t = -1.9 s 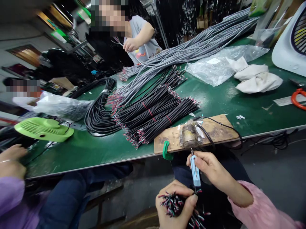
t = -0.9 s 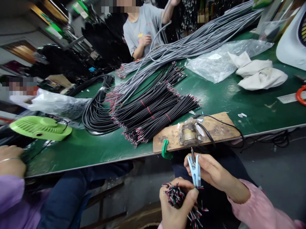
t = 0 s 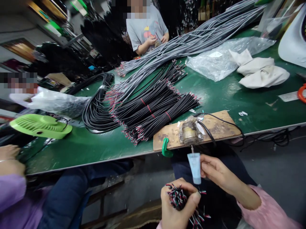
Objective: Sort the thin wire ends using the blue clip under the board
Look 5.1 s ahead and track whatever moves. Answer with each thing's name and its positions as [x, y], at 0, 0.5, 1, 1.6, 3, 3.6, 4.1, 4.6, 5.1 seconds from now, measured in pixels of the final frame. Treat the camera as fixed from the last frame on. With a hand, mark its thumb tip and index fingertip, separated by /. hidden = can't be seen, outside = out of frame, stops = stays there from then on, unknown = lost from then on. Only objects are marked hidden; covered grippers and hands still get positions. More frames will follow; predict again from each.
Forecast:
bundle of black cables with thin wire ends: [178, 197] [192, 196] [181, 197] [183, 196] [179, 194] [181, 194] [176, 201] [179, 195] [189, 197]
left hand: [197, 190]/[195, 198] [207, 195]/[196, 190] [195, 191]/[188, 195] [196, 191]/[193, 198] [192, 188]/[192, 197] [198, 191]/[198, 195] [201, 194]/[197, 197] [200, 189]/[198, 193] [205, 194]/[195, 189]
right hand: [200, 165]/[194, 167] [198, 190]/[200, 196] [202, 184]/[203, 193] [202, 183]/[203, 192] [199, 187]/[195, 183] [201, 186]/[199, 190] [195, 155]/[191, 167] [205, 148]/[196, 165] [196, 190]/[197, 193]

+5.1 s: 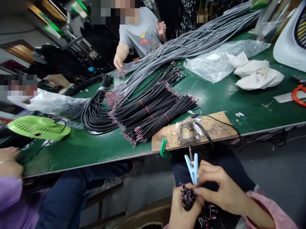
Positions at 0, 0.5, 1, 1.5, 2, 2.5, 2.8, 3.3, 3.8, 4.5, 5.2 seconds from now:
bundle of black cables with thin wire ends: [187, 198] [180, 197] [182, 197] [180, 196] [181, 196] [183, 195] [182, 195] [182, 194] [186, 194] [178, 200] [175, 197]
left hand: [203, 194]/[193, 189] [193, 193]/[185, 196] [197, 192]/[190, 199] [196, 191]/[189, 196] [196, 191]/[190, 198] [197, 191]/[193, 198] [195, 190]/[191, 194] [197, 190]/[191, 194] [199, 189]/[189, 189] [199, 194]/[196, 198] [197, 191]/[196, 191]
right hand: [193, 191]/[195, 194] [199, 187]/[199, 195] [200, 185]/[200, 192] [203, 182]/[200, 187] [203, 184]/[199, 187] [200, 183]/[196, 185] [201, 183]/[195, 181] [197, 188]/[194, 183] [192, 192]/[192, 186] [195, 172]/[195, 179] [192, 155]/[186, 170]

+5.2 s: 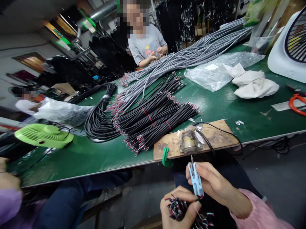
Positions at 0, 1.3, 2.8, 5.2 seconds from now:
bundle of black cables with thin wire ends: [177, 209] [184, 210] [186, 209] [182, 208]
left hand: [199, 203]/[198, 203] [198, 205]/[189, 213] [198, 206]/[193, 213] [196, 200]/[193, 207]
right hand: [193, 164]/[188, 180] [199, 196]/[200, 203] [201, 197]/[197, 201] [198, 184]/[199, 187]

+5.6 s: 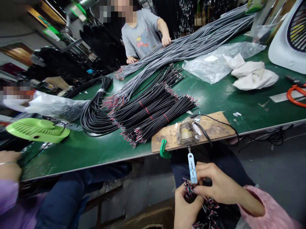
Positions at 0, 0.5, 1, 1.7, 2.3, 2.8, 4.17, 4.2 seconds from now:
bundle of black cables with thin wire ends: [190, 192] [179, 199] [181, 199] [179, 198] [175, 206] [174, 193] [179, 197] [179, 197]
left hand: [202, 192]/[191, 187] [192, 193]/[188, 201] [193, 193]/[189, 201] [194, 193]/[186, 199] [197, 197]/[195, 202] [195, 187]/[194, 192] [194, 197]/[189, 203] [195, 197]/[189, 202]
right hand: [191, 191]/[195, 192] [196, 188]/[196, 196] [197, 188]/[195, 194] [195, 185]/[193, 193] [193, 157]/[192, 172] [193, 153]/[184, 168] [196, 182]/[195, 191] [196, 183]/[194, 190]

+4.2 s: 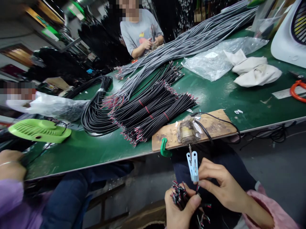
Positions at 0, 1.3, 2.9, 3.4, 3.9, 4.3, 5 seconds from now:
left hand: [196, 194]/[191, 200] [192, 190]/[191, 195] [192, 187]/[193, 198] unknown
right hand: [197, 181]/[196, 188] [201, 183]/[196, 186] [200, 179]/[197, 174] [198, 183]/[193, 180] [195, 184]/[194, 183] [197, 170]/[198, 179] [192, 152]/[191, 167]

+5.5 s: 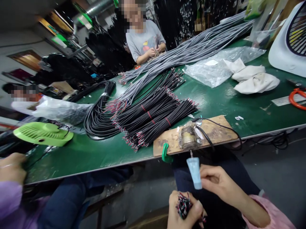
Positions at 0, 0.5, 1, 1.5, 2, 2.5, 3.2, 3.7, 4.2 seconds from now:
bundle of black cables with thin wire ends: [184, 206] [192, 207] [184, 202] [181, 203] [185, 202] [183, 205] [180, 203] [179, 205] [190, 208]
right hand: [197, 182]/[196, 187] [197, 191]/[196, 197] [202, 184]/[205, 195] [200, 193]/[198, 196] [201, 188]/[200, 197] [200, 189]/[201, 194] [196, 161]/[193, 175] [201, 161]/[195, 173] [195, 198]/[197, 202]

